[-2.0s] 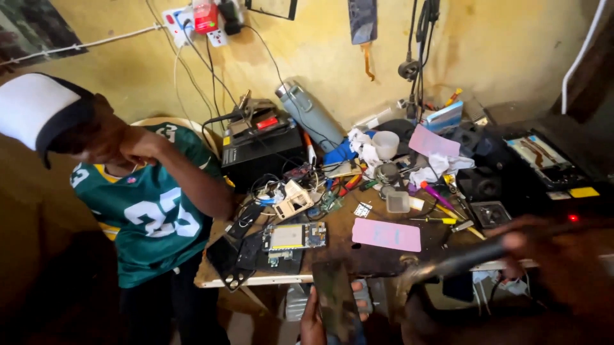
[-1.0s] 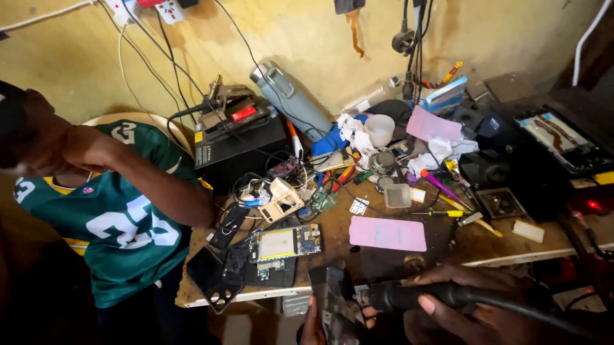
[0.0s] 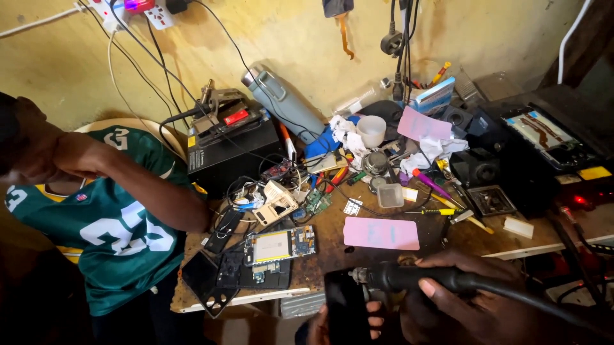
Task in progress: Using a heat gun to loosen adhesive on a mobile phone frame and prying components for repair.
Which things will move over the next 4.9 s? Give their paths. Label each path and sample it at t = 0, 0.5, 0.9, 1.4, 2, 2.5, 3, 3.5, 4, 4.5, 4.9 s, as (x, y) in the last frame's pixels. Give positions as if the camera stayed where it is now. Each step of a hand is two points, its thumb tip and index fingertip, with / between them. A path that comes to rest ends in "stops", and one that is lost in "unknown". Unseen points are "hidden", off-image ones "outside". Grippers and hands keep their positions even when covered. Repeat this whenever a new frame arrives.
phone screen with metal frame: (347, 309) (357, 314) (357, 314) (357, 314) (347, 309) (354, 310) (354, 311) (358, 314) stops
black heat gun: (413, 279) (410, 283) (410, 288) (410, 289) (412, 284) (419, 268) (416, 279) (413, 278) (413, 281) (412, 290) (404, 298)
left hand: (323, 302)/(370, 300) (336, 305)/(376, 302) (338, 306)/(381, 311) (338, 308)/(381, 311) (360, 311)/(346, 288) (347, 304)/(337, 288) (347, 314)/(326, 277) (332, 307)/(330, 277) (328, 310)/(328, 275) (329, 307)/(341, 281) (332, 312)/(351, 290)
right hand: (429, 286)/(420, 267) (428, 290)/(418, 269) (425, 296)/(416, 277) (426, 297)/(416, 278) (427, 289)/(420, 274) (445, 270)/(438, 253) (440, 285)/(430, 265) (444, 287)/(433, 266) (441, 289)/(432, 267) (443, 296)/(431, 275) (431, 306)/(422, 281)

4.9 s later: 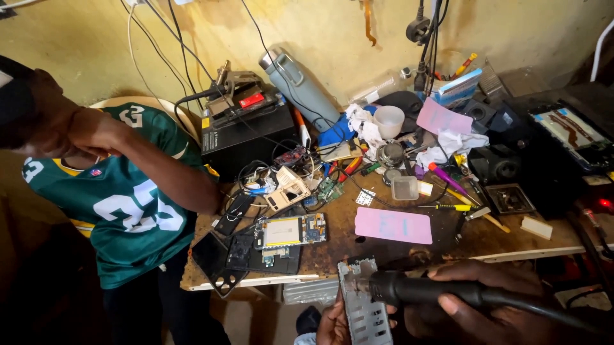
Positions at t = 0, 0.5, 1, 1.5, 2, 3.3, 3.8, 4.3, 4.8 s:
left hand: (339, 301)/(358, 280) (337, 302)/(380, 298) (339, 305)/(397, 307) (340, 304)/(394, 304) (341, 305)/(394, 304) (340, 304)/(392, 305) (341, 306)/(387, 303) (342, 307)/(397, 307) (339, 304)/(383, 296)

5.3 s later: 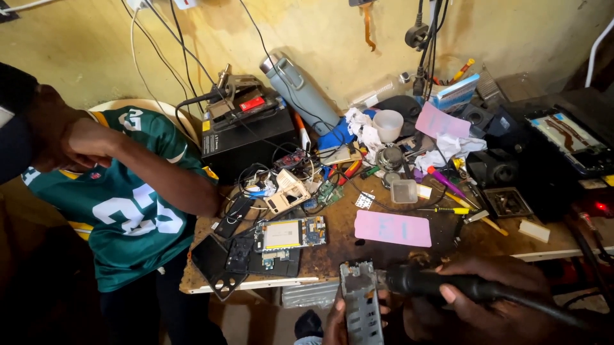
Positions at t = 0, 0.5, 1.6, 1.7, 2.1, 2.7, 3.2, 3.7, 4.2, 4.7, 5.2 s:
black heat gun: (429, 283) (428, 286) (433, 281) (435, 280) (456, 278) (457, 280) (452, 282) (450, 281) (448, 281) (449, 279) (449, 271)
left hand: (340, 295)/(363, 281) (347, 298)/(358, 275) (341, 299)/(357, 273) (333, 298)/(362, 281) (344, 302)/(355, 281) (344, 301)/(354, 276) stops
right hand: (448, 292)/(442, 273) (446, 296)/(440, 274) (460, 290)/(450, 265) (472, 286)/(458, 262) (512, 275)/(494, 261) (513, 275)/(495, 260) (497, 284)/(483, 265) (491, 286)/(479, 267) (489, 287)/(476, 267) (490, 284)/(478, 264) (491, 281)/(475, 256)

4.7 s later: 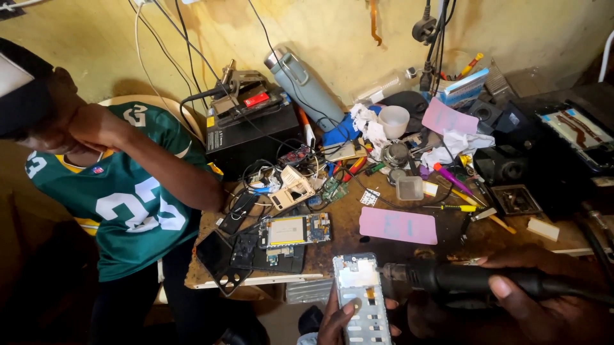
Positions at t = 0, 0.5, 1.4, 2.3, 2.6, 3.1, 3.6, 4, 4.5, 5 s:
phone screen with metal frame: (362, 301) (363, 301) (362, 301) (361, 313) (359, 315) (358, 316) (361, 314) (366, 311) stops
black heat gun: (454, 278) (454, 271) (453, 277) (440, 294) (434, 297) stops
left hand: (349, 300)/(358, 272) (350, 299)/(357, 272) (351, 300)/(353, 270) (360, 289)/(360, 290) (358, 289)/(355, 288) (358, 290)/(349, 290) (361, 290)/(357, 291) (328, 285)/(377, 290) (327, 285)/(364, 281) (326, 285)/(371, 285)
right hand: (496, 284)/(484, 263) (497, 281)/(481, 256) (493, 283)/(480, 262) (466, 298)/(458, 281) (458, 303)/(451, 287) (456, 304)/(447, 287) (456, 302)/(450, 285) stops

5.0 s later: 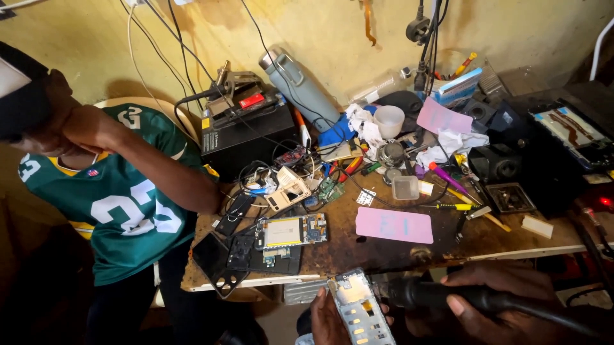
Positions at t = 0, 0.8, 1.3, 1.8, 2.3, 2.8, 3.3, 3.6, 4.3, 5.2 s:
black heat gun: (430, 294) (429, 293) (429, 293) (429, 291) (427, 288) (425, 291) (420, 291) (420, 288) (416, 293) (423, 282)
left hand: (323, 285)/(368, 285) (323, 286)/(370, 286) (324, 285)/(369, 285) (324, 286)/(368, 286) (326, 286)/(367, 287) (331, 287)/(364, 283) (325, 290)/(364, 275) (325, 292)/(367, 283) (338, 294)/(377, 294) (341, 292)/(368, 279)
right hand: (453, 299)/(449, 282) (453, 299)/(448, 281) (452, 298)/(448, 280) (452, 298)/(448, 281) (450, 295)/(447, 276) (447, 301)/(441, 280) (436, 304)/(432, 280) (440, 304)/(435, 278) (431, 306)/(427, 282) (443, 294)/(439, 271)

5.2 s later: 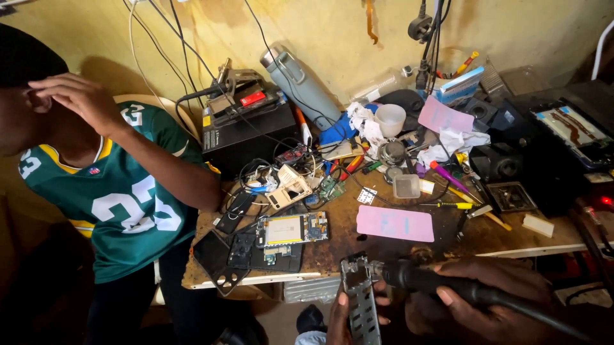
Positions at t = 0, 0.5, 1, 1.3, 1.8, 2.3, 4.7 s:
black heat gun: (425, 282) (427, 279) (428, 280) (429, 281) (429, 280) (427, 279) outside
right hand: (444, 293)/(440, 270) (447, 290)/(444, 268) (449, 289)/(446, 269) (449, 290)/(444, 270) (449, 289)/(444, 270) (448, 290)/(443, 268) outside

